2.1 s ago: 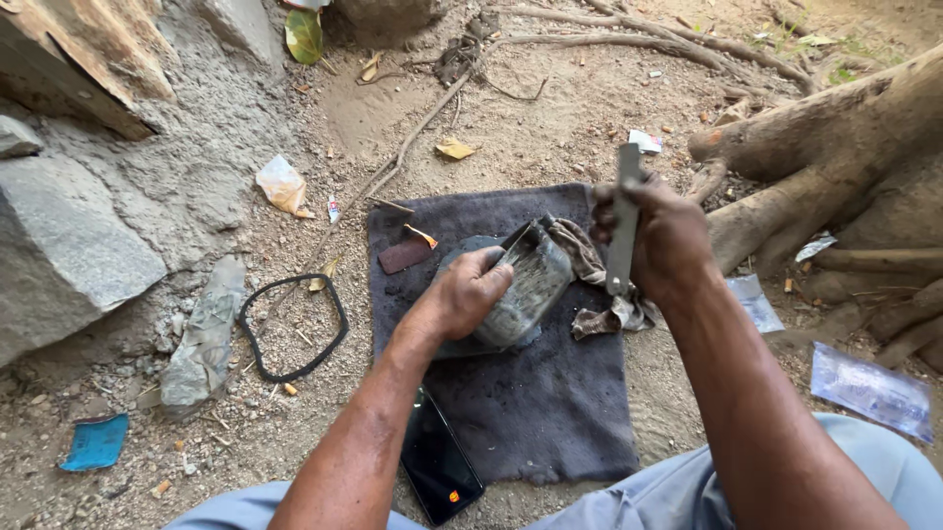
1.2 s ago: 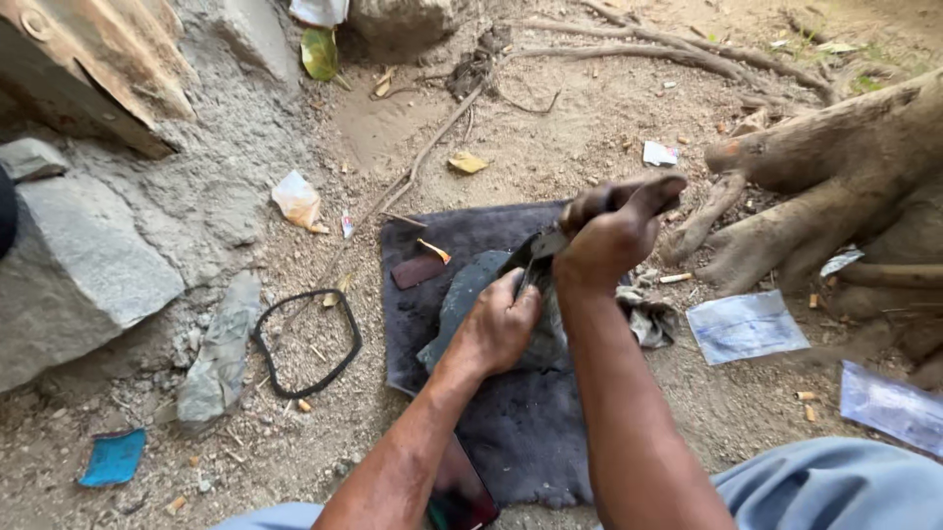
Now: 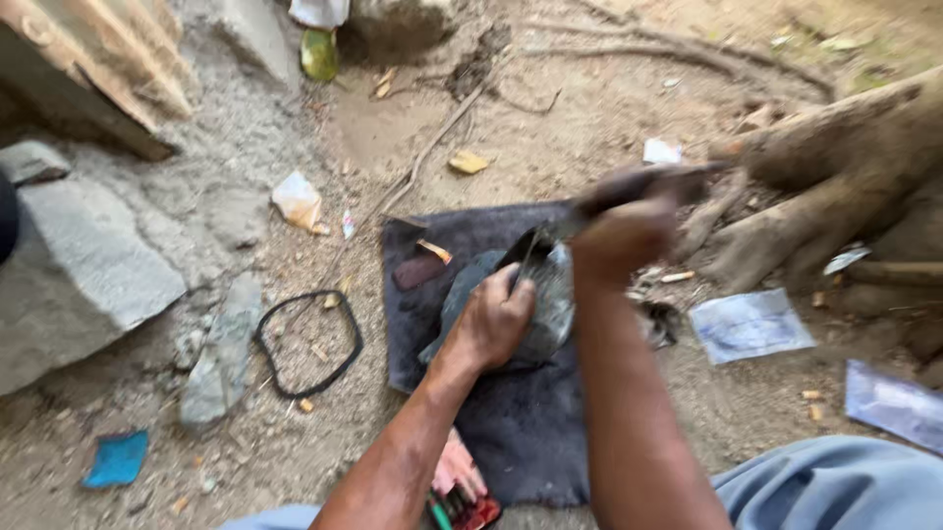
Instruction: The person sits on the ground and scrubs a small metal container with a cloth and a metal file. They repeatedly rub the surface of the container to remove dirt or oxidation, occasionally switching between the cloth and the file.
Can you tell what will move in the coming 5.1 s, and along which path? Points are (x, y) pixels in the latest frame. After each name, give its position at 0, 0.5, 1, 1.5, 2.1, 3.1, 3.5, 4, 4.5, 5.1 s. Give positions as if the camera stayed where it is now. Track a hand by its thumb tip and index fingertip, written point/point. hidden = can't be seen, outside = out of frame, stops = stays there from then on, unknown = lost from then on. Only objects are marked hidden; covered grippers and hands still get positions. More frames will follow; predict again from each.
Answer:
small grey metal container: (538, 297) (540, 291) (540, 293) (545, 286) (540, 292) (522, 307) (512, 316) (537, 305) stops
flat metal file blade: (634, 197) (628, 197) (676, 185) (708, 164) (643, 186) (647, 230) (654, 227) (584, 259) (569, 289) (579, 285)
left hand: (529, 272)/(519, 259) (522, 276)/(520, 287) (519, 279)/(521, 283) (522, 272)/(521, 275) (519, 278)/(519, 288) (509, 283)/(506, 304) (500, 288)/(496, 310) (513, 277)/(516, 296) (524, 291)/(524, 285) (525, 272)/(534, 283)
right hand: (701, 179)/(649, 172) (696, 166)/(648, 164) (694, 159)/(652, 162) (672, 161)/(646, 155) (652, 165)/(626, 171) (647, 234)/(627, 223) (642, 226)/(638, 191) (577, 252)/(573, 227) (546, 284)/(556, 266) (544, 284)/(554, 289)

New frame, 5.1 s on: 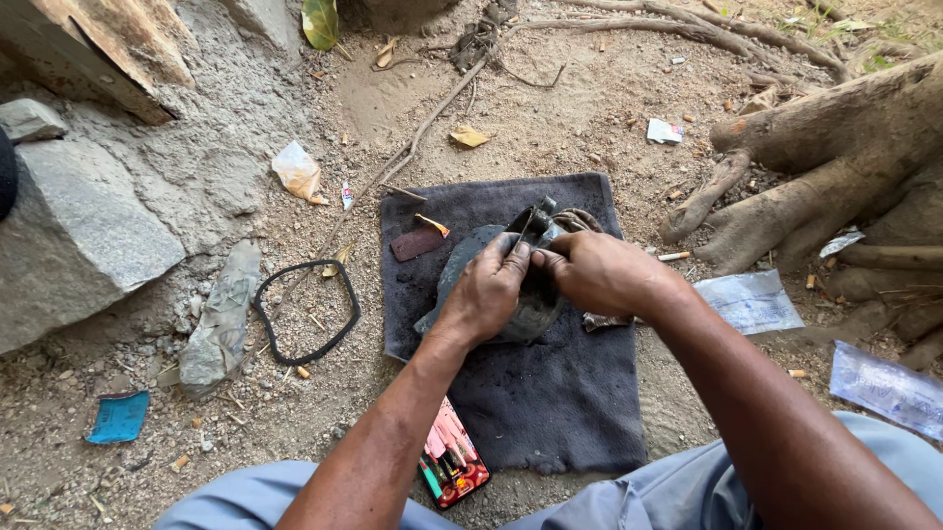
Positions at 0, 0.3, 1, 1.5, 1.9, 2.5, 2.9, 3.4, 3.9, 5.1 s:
left hand: (522, 243)/(531, 255) (517, 244)/(525, 256) (529, 251)/(525, 249) (539, 252)/(525, 264) (535, 250)/(523, 270) (536, 248)/(523, 268) (537, 250)/(524, 271) (534, 250)/(526, 263) (537, 254)/(520, 268) (549, 262)/(521, 267)
right hand: (540, 255)/(551, 261) (546, 260)/(562, 243) (549, 281)/(543, 263) (548, 274)/(549, 267) (549, 274)/(545, 266) (548, 270)/(546, 252) (547, 271)/(546, 258) stops

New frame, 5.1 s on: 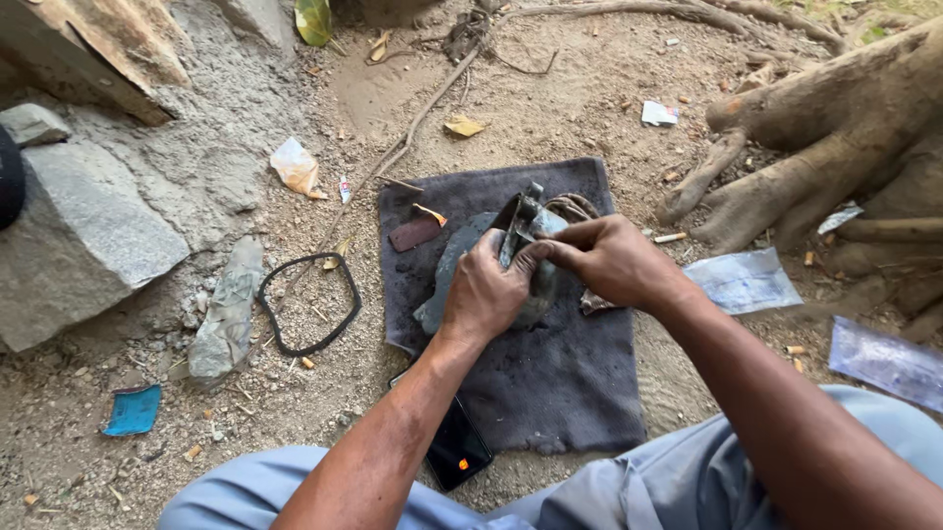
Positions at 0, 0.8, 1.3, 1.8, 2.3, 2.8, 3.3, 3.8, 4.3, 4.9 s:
flat metal file blade: (566, 244) (560, 246) (556, 244) (556, 245) (561, 243) (557, 250) (552, 268) (550, 270) (581, 240) (575, 244)
left hand: (543, 246)/(517, 253) (538, 246)/(513, 255) (537, 242)/(515, 252) (530, 246)/(513, 252) (527, 243)/(513, 251) (493, 221)/(509, 265) (496, 218)/(509, 259) (491, 218)/(509, 255) (491, 223)/(513, 249) (477, 218)/(499, 240)
right hand: (547, 252)/(540, 246) (541, 249)/(535, 230) (539, 249)/(538, 234) (541, 252)/(534, 243) (546, 253)/(540, 235) (532, 260)/(531, 241) (536, 271)/(531, 246) (537, 261)/(534, 242) (553, 245)/(550, 229) (552, 251)/(544, 246)

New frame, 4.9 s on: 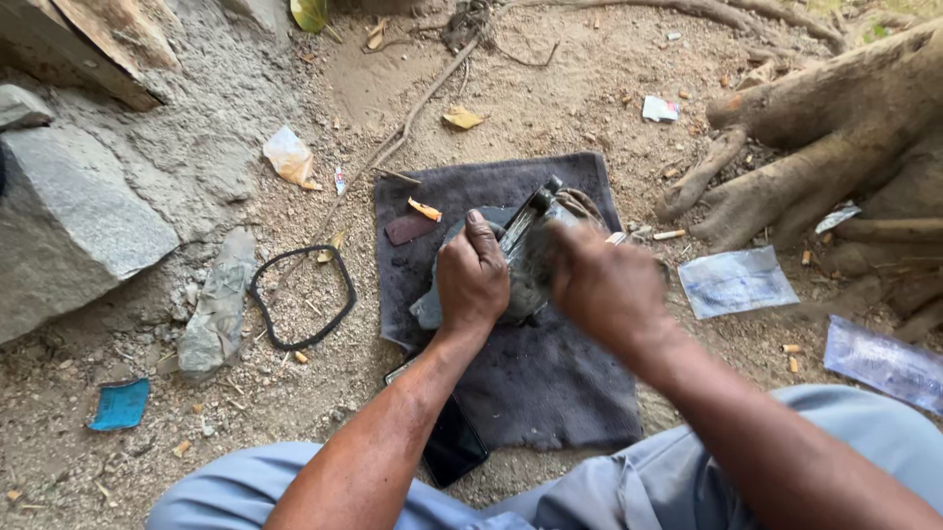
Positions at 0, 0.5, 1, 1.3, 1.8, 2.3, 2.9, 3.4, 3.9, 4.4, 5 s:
small grey metal container: (529, 253) (504, 236) (508, 234) (506, 241) (511, 233) (511, 237) (527, 250) (513, 238) stops
flat metal file blade: (578, 237) (544, 253) (541, 262) (565, 247) (534, 296) (546, 395) (546, 395) (546, 395) (533, 399) (552, 334) (548, 231)
dirty crumpled rag: (601, 227) (601, 227) (601, 227) (601, 227) (601, 227) (590, 243) (589, 234) (571, 224) (635, 237) stops
left hand: (478, 209)/(500, 233) (451, 200)/(475, 221) (454, 201)/(477, 229) (455, 206)/(474, 233) (458, 197)/(476, 233) (456, 197)/(473, 239) (501, 220)/(498, 241) (488, 211)/(485, 244) (483, 202)/(487, 251) (488, 201)/(487, 249) (495, 226)/(489, 191)
right hand: (554, 244)/(545, 239) (529, 226)/(530, 229) (537, 230)/(528, 241) (546, 227)/(542, 225) (509, 301)/(514, 287) (615, 233)/(616, 228) (605, 171)/(599, 165) (563, 201)/(562, 177) (546, 393)/(531, 376) (572, 357)/(535, 345) (533, 238)/(534, 223)

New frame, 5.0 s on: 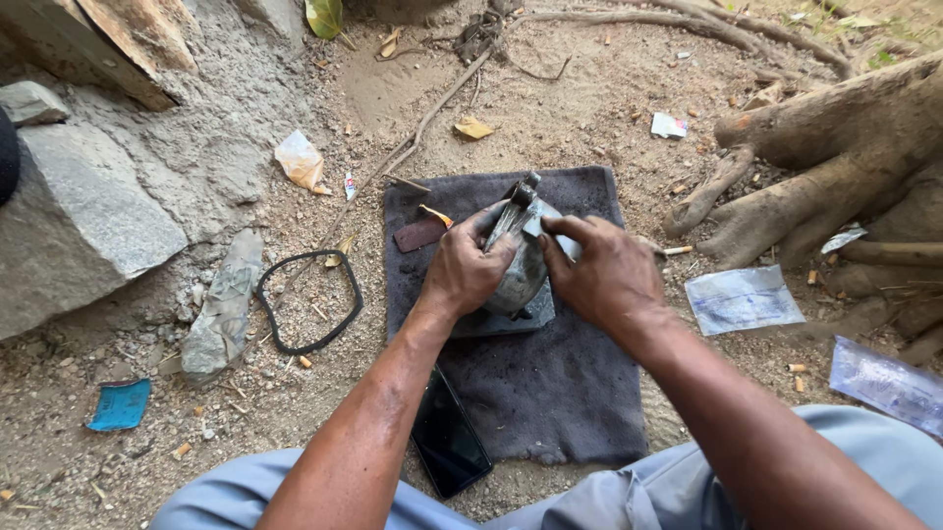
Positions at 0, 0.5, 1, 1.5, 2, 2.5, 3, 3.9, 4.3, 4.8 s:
flat metal file blade: (566, 243) (569, 244) (569, 255) (565, 238) (565, 261) (560, 246) (562, 238) (566, 235) (568, 222) (574, 215)
left hand: (508, 236)/(502, 201) (497, 239)/(501, 206) (497, 235)/(501, 198) (502, 234)/(513, 197) (502, 227)/(510, 198) (497, 234)/(506, 199) (499, 229)/(509, 197) (498, 227)/(515, 216) (500, 228)/(518, 215) (499, 225)/(515, 231)
right hand: (545, 249)/(546, 234) (545, 250)/(548, 231) (545, 254)/(548, 239) (543, 238)/(541, 221) (542, 255)/(541, 241) (537, 251)/(533, 236) (542, 240)/(537, 222) (542, 238)/(543, 216) (541, 233)/(535, 216) (540, 223)/(532, 216)

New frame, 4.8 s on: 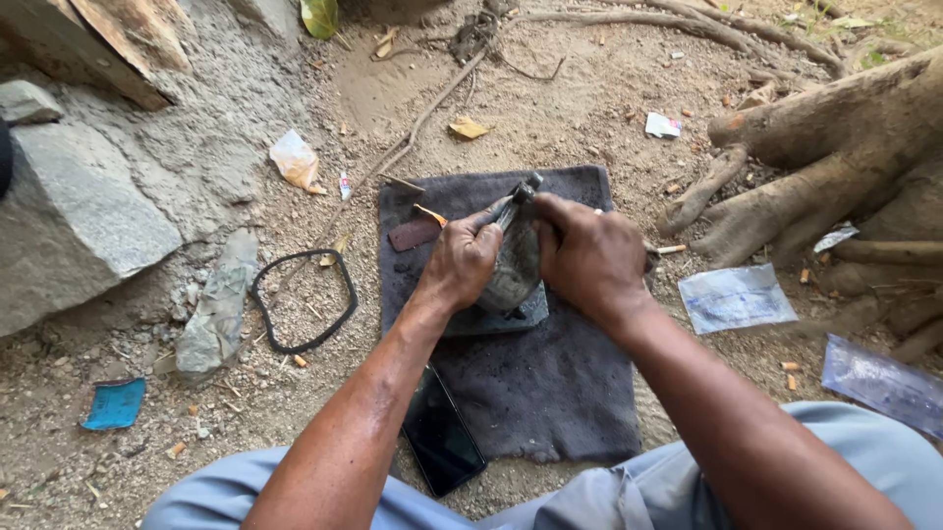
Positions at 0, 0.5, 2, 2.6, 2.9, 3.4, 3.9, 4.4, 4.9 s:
flat metal file blade: (564, 213) (560, 218) (582, 224) (549, 241) (557, 224) (554, 223) (541, 240) (558, 236) (557, 241)
left hand: (493, 225)/(510, 230) (494, 229)/(513, 220) (500, 226)/(511, 197) stops
right hand: (533, 222)/(525, 215) (525, 228)/(520, 229) (567, 223)/(571, 204) (546, 211)/(548, 207) (542, 202)/(552, 192) (547, 198)/(553, 198) (538, 229)/(555, 196) (542, 237)/(556, 202) (539, 245)/(544, 216)

